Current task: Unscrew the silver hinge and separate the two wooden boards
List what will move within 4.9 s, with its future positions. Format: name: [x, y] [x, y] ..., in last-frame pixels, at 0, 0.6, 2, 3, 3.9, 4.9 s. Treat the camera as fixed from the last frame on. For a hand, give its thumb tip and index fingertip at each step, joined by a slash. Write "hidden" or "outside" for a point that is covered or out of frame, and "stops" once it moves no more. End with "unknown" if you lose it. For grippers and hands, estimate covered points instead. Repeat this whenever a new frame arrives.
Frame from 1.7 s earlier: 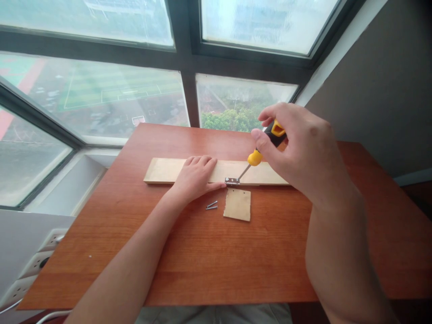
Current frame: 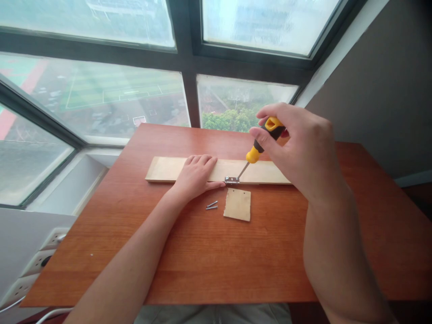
right hand: [259, 131]/[254, 119] [257, 133]/[257, 120] [259, 137]/[258, 120] [266, 137]/[256, 118] [261, 142]/[255, 122] [261, 133]/[260, 123]

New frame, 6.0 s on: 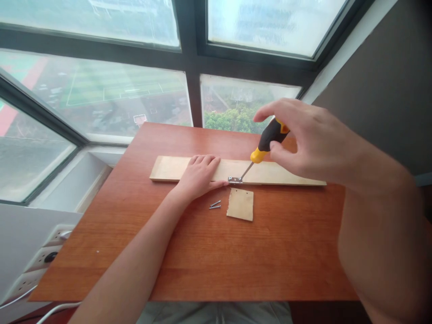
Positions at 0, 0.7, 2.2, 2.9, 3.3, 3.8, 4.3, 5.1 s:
yellow and black screwdriver: [263, 149] [260, 156] [265, 154] [263, 151] [264, 153] [264, 152] [261, 151] [252, 150]
right hand: [268, 141]/[253, 125] [261, 137]/[248, 125] [268, 142]/[255, 136] [269, 140]/[253, 130] [268, 137]/[255, 131] [268, 135]/[252, 120] [265, 139]/[257, 132] [262, 141]/[255, 130]

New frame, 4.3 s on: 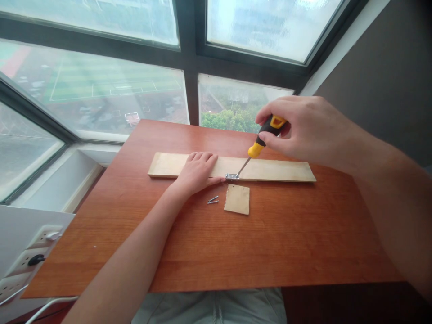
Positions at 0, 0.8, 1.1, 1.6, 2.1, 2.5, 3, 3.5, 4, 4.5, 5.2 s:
yellow and black screwdriver: [260, 145] [251, 143] [252, 143] [250, 146] [240, 141] [246, 140] stops
right hand: [264, 133]/[256, 127] [261, 135]/[255, 125] [260, 135]/[255, 127] [253, 137]/[255, 131] [249, 132]/[234, 124] [242, 123]/[244, 121] [241, 128]/[242, 125] [243, 129]/[241, 115] [250, 130]/[236, 120] [247, 135]/[234, 118] [249, 133]/[234, 115]

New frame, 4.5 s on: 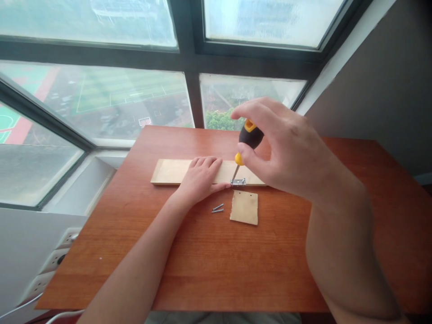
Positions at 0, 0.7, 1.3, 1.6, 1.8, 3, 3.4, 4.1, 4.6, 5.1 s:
right hand: [247, 143]/[229, 124] [250, 141]/[230, 120] [245, 141]/[232, 126] [242, 136]/[234, 114] [242, 129]/[240, 120] [245, 131]/[236, 115] [240, 133]/[237, 121] [243, 141]/[237, 120] [244, 139]/[240, 122] [244, 136]/[241, 125]

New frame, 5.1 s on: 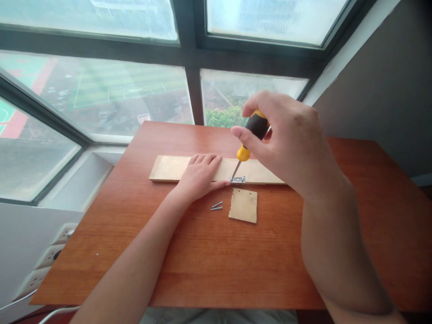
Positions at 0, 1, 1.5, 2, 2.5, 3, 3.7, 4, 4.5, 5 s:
yellow and black screwdriver: [248, 146] [245, 147] [249, 148] [250, 144] [243, 144] [246, 152] [243, 152] [246, 152] [247, 155] [247, 148]
right hand: [246, 131]/[243, 120] [248, 130]/[236, 113] [247, 125]/[239, 113] [245, 128]/[251, 112] [241, 127]/[252, 128] [243, 142]/[247, 141] [243, 152]/[241, 142] [249, 146]/[247, 146] [245, 145]/[231, 133] [252, 143]/[243, 135]

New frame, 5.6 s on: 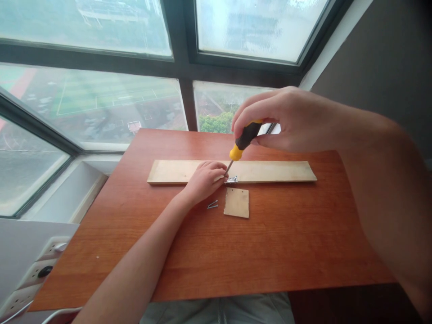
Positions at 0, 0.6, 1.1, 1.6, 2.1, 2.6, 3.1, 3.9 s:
yellow and black screwdriver: [240, 147] [271, 144] [273, 164] [279, 166] [286, 175] [284, 174] [280, 174] [274, 167]
silver screw: [225, 176] [225, 175] [221, 173] [219, 186] [217, 199] [217, 199] [217, 199] hidden
left hand: [226, 178]/[227, 180] [227, 174]/[226, 175] [222, 174]/[222, 175] [222, 192]/[223, 198] [237, 179]/[240, 175] [238, 178]/[239, 180] [235, 176]/[238, 181] [239, 177]/[235, 179]
right hand: [259, 140]/[239, 146] [287, 134]/[292, 111] [291, 146]/[290, 139] [299, 146]/[294, 146] [296, 146]/[291, 150] [292, 147]/[287, 151] [289, 148]/[285, 151] [289, 147]/[293, 150]

